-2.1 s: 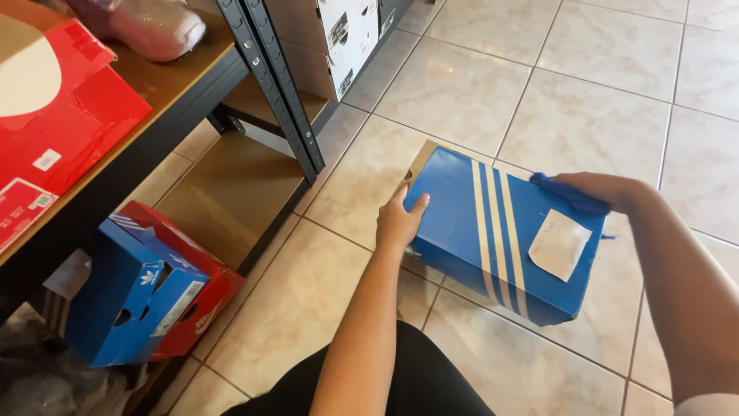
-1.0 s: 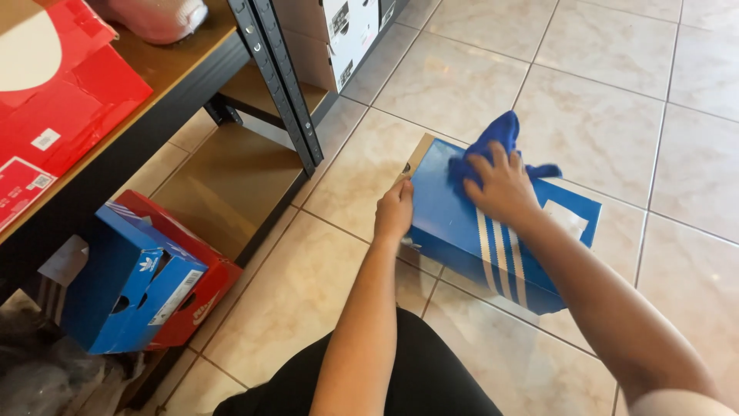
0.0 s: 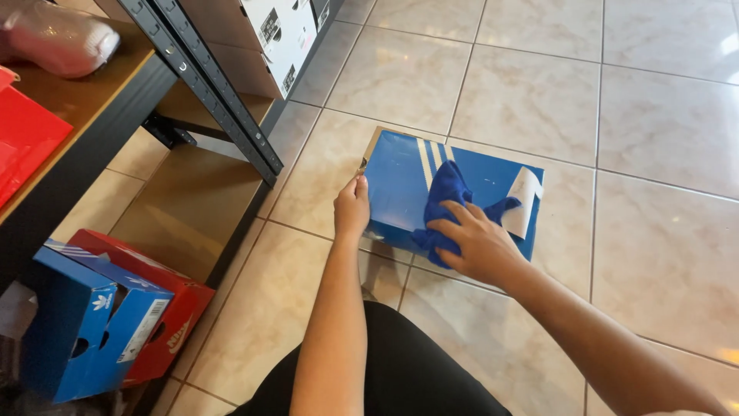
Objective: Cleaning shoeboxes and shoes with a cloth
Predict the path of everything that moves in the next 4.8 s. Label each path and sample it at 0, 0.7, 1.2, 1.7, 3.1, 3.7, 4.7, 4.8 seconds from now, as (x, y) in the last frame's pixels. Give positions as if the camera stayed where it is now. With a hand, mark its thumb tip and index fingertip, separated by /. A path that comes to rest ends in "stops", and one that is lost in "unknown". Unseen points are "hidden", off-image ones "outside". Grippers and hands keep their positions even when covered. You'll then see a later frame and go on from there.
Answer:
blue cleaning cloth: (448, 206) (382, 150) (383, 152) (351, 203) (383, 197) (425, 241) (572, 302) (540, 276)
blue Adidas shoebox with white stripes: (450, 199) (463, 197) (456, 203) (457, 192) (429, 188) (434, 174) (436, 181) (435, 180)
left hand: (364, 176)/(363, 173) (404, 173)/(388, 134) (387, 144)/(383, 145) (357, 195)/(343, 191) (368, 185)/(362, 194) (424, 241)/(409, 222) (418, 198)/(383, 177) (418, 198)/(383, 176)
right hand: (440, 252)/(430, 225) (409, 155)/(412, 99) (413, 253)/(417, 195) (398, 224)/(415, 180) (408, 149)/(428, 118) (446, 157)/(442, 122) (570, 271)/(549, 259) (557, 254)/(545, 246)

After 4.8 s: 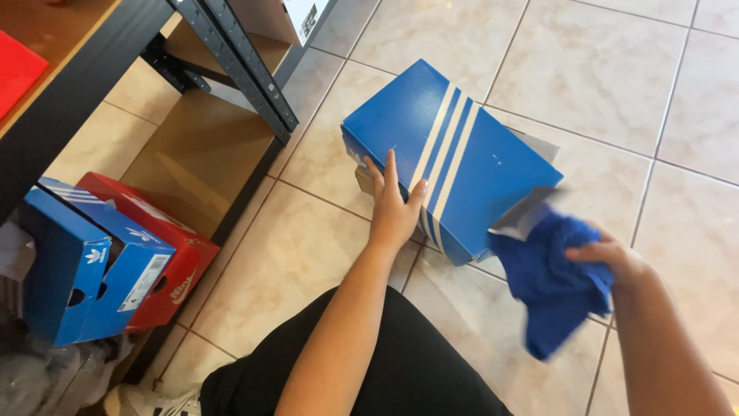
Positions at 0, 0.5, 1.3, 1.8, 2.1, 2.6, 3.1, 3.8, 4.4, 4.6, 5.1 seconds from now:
blue cleaning cloth: (552, 277) (562, 195) (418, 209) (325, 113) (349, 216) (356, 239) (307, 179) (537, 304) (498, 303) (454, 289) (402, 256)
blue Adidas shoebox with white stripes: (448, 162) (444, 161) (402, 180) (392, 190) (391, 182) (387, 192) (390, 195) (446, 176) (431, 202) (367, 204) (289, 218)
left hand: (425, 181)/(389, 151) (418, 181)/(374, 158) (299, 210)/(275, 188) (311, 219)/(276, 189) (304, 219)/(279, 194) (301, 228)/(283, 196) (310, 241)/(276, 201) (383, 124)/(356, 108) (341, 180)/(334, 176) (272, 200)/(265, 196) (214, 244)/(211, 241)
right hand: (575, 256)/(564, 245) (583, 166)/(565, 165) (437, 174)/(440, 147) (329, 160)/(322, 119) (381, 275)/(373, 254) (397, 289)/(385, 274) (342, 218)/(325, 202) (549, 280)/(557, 286) (507, 260)/(509, 259) (452, 251)/(459, 236) (378, 240)/(387, 221)

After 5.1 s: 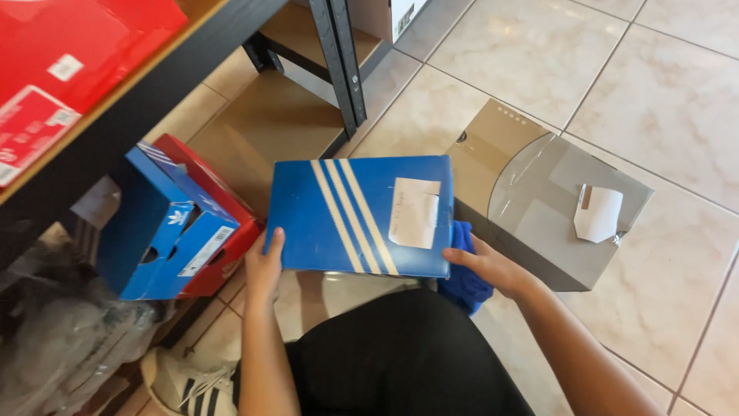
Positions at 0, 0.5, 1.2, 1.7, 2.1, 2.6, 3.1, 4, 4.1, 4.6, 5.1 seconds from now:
blue cleaning cloth: (465, 275) (480, 232) (451, 275) (555, 204) (553, 218) (588, 317) (534, 197) (621, 251) (621, 251) (577, 234) (511, 235)
tan and grey shoebox: (543, 196) (543, 196) (543, 196) (543, 196) (561, 174) (566, 248) (560, 274) (553, 277) (553, 276) (553, 278) (556, 283)
left hand: (284, 229)/(278, 226) (293, 245)/(292, 241) (292, 235)/(283, 232) (353, 198)/(344, 176) (504, 199)/(496, 160) (492, 270)/(495, 238) (479, 247)/(471, 198) (476, 240)/(473, 194) (475, 240)/(474, 194) (480, 242)/(477, 198) (463, 228)/(464, 211)
right hand: (446, 255)/(452, 237) (478, 218)/(473, 216) (438, 263)/(442, 249) (540, 215)/(567, 198) (546, 246)/(563, 218) (586, 328)/(594, 311) (513, 218)/(523, 196) (610, 234)/(612, 249) (601, 234)/(601, 250) (568, 219)/(572, 233) (472, 270)/(478, 232)

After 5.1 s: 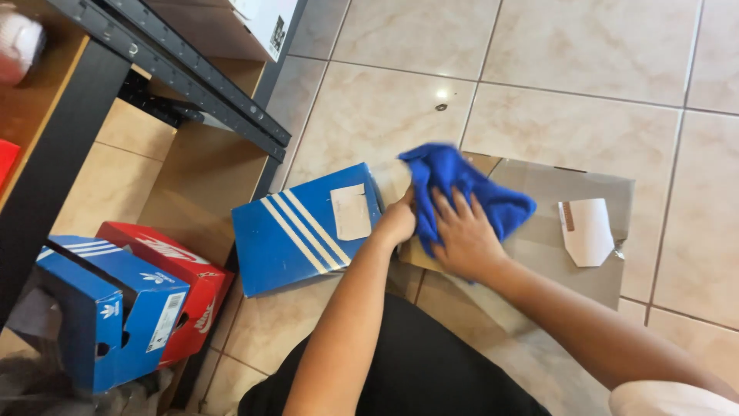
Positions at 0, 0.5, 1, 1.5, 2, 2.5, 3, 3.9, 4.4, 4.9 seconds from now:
blue cleaning cloth: (462, 196) (462, 181) (707, 150) (641, 371) (467, 194) (443, 185) (433, 197) (420, 235) (421, 228) (395, 206)
tan and grey shoebox: (522, 229) (512, 225) (501, 223) (499, 222) (517, 225) (542, 250) (537, 235) (524, 246) (537, 248) (569, 225)
left hand: (416, 205)/(415, 186) (413, 198)/(415, 168) (411, 199)/(407, 168) (408, 196)/(404, 168) (459, 202)/(459, 161) (441, 181)/(434, 174) (433, 196)/(429, 196) (426, 229)/(419, 224) (424, 221)/(415, 205) (378, 196)/(385, 169)
right hand: (436, 244)/(430, 204) (430, 221)/(428, 186) (711, 191)/(728, 166) (622, 323)/(608, 330) (488, 198)/(472, 175) (494, 213)/(514, 175) (486, 195)/(508, 160) (644, 269)/(615, 279) (670, 269)/(640, 265) outside/(697, 243)

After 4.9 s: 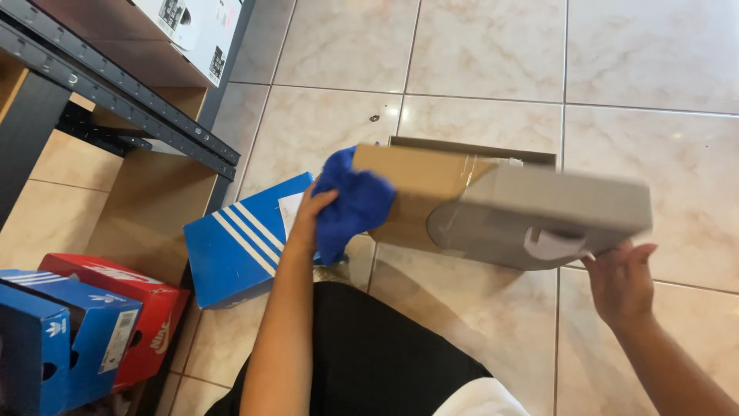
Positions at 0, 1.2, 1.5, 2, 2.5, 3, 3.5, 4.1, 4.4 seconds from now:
blue cleaning cloth: (350, 206) (477, 289) (394, 303) (479, 303) (494, 339) (425, 330) (426, 285) (609, 232) (606, 322)
tan and grey shoebox: (497, 206) (456, 297) (454, 281) (449, 265) (448, 259) (446, 264) (443, 270) (450, 256) (508, 195)
left hand: (332, 196)/(338, 173) (410, 364)/(394, 345) (409, 359)/(396, 352) (407, 369)/(394, 360) (404, 370)/(392, 361) (404, 366)/(393, 356) (404, 360)/(392, 352) (422, 287)/(407, 269) (417, 139)/(380, 108)
right hand: (656, 244)/(598, 212) (521, 314)/(507, 274) (446, 357)/(410, 326) (499, 317)/(464, 277) (541, 381)/(491, 341) (477, 375)/(415, 334) (448, 314)/(415, 260) (575, 270)/(570, 271) (609, 302)/(594, 278)

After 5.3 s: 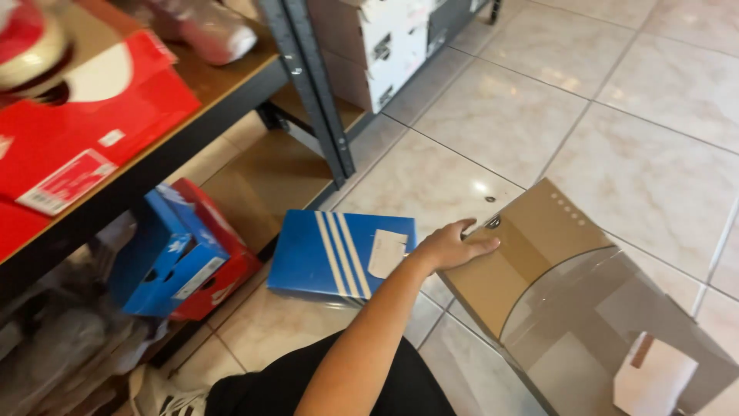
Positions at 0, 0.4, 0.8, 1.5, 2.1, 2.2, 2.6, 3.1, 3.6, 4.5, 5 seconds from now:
blue cleaning cloth: outside (467, 368) (389, 301) (321, 270) (388, 277) (394, 277) (422, 261) (333, 223) (333, 225) (323, 316) (449, 246)
blue Adidas shoebox with white stripes: (341, 254) (341, 254) (341, 254) (341, 254) (341, 254) (341, 254) (341, 254) (341, 254) (341, 254) (341, 254) (414, 240)
tan and grey shoebox: (577, 312) (438, 225) (321, 189) (286, 175) (278, 165) (282, 161) (274, 169) (260, 167) (262, 180) (248, 195) (248, 195)
left hand: (499, 241)/(473, 225) (370, 257)/(332, 231) (274, 221)/(254, 224) (262, 205)/(236, 205) (261, 205)/(239, 197) (261, 204)/(239, 197) (272, 208)/(245, 187) (296, 213)/(276, 194) (286, 226)/(270, 199) (255, 255)/(226, 232) (360, 258)/(347, 233)

